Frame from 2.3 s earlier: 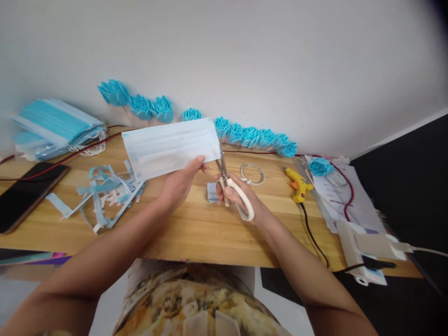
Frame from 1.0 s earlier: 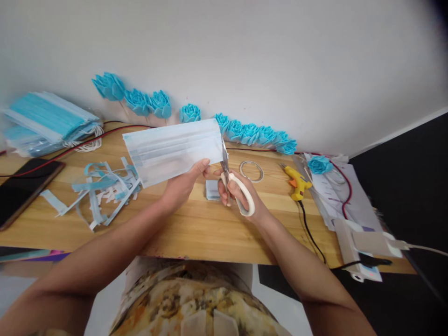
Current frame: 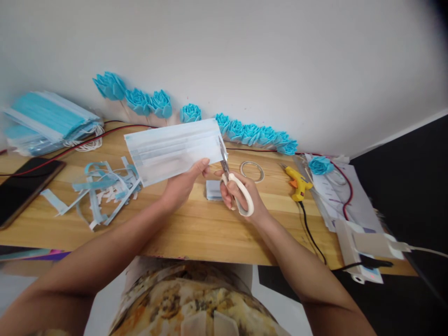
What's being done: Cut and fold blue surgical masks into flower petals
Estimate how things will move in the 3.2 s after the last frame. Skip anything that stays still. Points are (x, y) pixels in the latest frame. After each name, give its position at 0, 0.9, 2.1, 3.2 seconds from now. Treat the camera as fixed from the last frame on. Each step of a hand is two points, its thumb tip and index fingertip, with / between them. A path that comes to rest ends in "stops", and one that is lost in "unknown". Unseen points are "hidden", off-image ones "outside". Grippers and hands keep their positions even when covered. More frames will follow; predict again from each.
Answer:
pale blue surgical mask: (175, 150) (174, 149) (185, 155) (185, 156)
left hand: (207, 159)/(203, 175) (207, 157)/(203, 174) (215, 166)/(207, 182) (215, 165)/(206, 182)
right hand: (225, 179)/(215, 176) (227, 178)/(215, 175) (231, 177)/(225, 187) (229, 177)/(226, 187)

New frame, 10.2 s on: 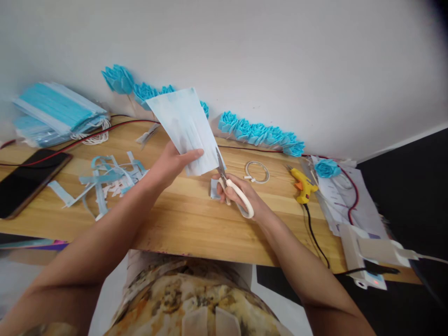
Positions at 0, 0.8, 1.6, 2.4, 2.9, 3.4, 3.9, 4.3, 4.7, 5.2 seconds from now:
pale blue surgical mask: (186, 129) (187, 130) (186, 129) (187, 131) (188, 132) (196, 140) stops
left hand: (205, 151)/(201, 140) (206, 151)/(203, 140) (203, 150)/(201, 139) (208, 150)/(205, 138) (210, 153)/(206, 142) (217, 160)/(209, 148) stops
right hand: (224, 187)/(213, 182) (226, 184)/(214, 179) (223, 184)/(213, 180) (219, 187)/(213, 180) (221, 188)/(212, 181) (225, 185)/(219, 163) (225, 187)/(224, 159) stops

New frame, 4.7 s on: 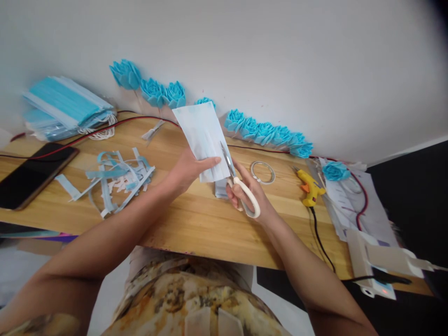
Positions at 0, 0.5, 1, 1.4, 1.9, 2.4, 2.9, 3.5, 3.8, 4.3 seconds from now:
pale blue surgical mask: (203, 139) (204, 139) (204, 139) (201, 141) (206, 145) (207, 146) (211, 150) stops
left hand: (224, 158)/(217, 145) (223, 158)/(217, 143) (224, 158)/(217, 144) (216, 149)/(215, 142) (222, 156)/(215, 144) (224, 158)/(216, 146) stops

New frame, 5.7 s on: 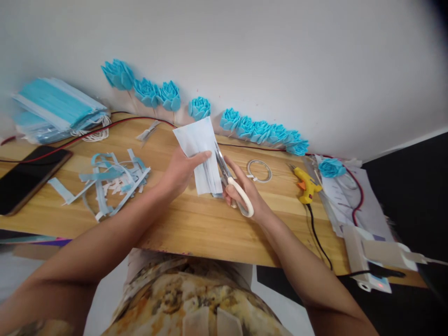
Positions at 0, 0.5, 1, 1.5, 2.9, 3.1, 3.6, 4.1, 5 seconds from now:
pale blue surgical mask: (200, 153) (211, 161) (212, 162) (212, 163) (209, 167) (212, 173) stops
left hand: (213, 152)/(208, 143) (221, 161)/(212, 150) (222, 162)/(214, 152) (221, 161)/(215, 152) (215, 153)/(211, 151) (219, 157)/(214, 154) (218, 155)/(215, 153) stops

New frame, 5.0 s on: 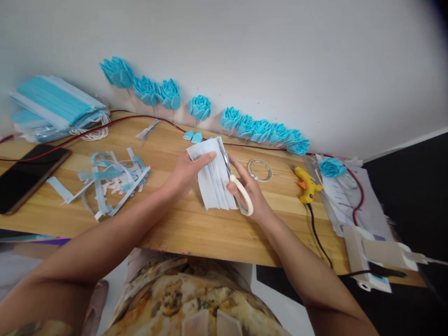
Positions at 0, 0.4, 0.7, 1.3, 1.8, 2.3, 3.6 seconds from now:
pale blue surgical mask: (212, 172) (209, 175) (211, 180) (212, 181) (213, 181) (214, 181) (198, 164)
white-handled scissors: (232, 177) (231, 179) (232, 179) (233, 178) (233, 178) (233, 178) (260, 177)
left hand: (218, 153)/(215, 152) (217, 152)/(211, 154) (222, 159)/(216, 161) (221, 158)/(217, 162) (221, 157)/(218, 161) (222, 158)/(219, 161) (210, 145)/(205, 149)

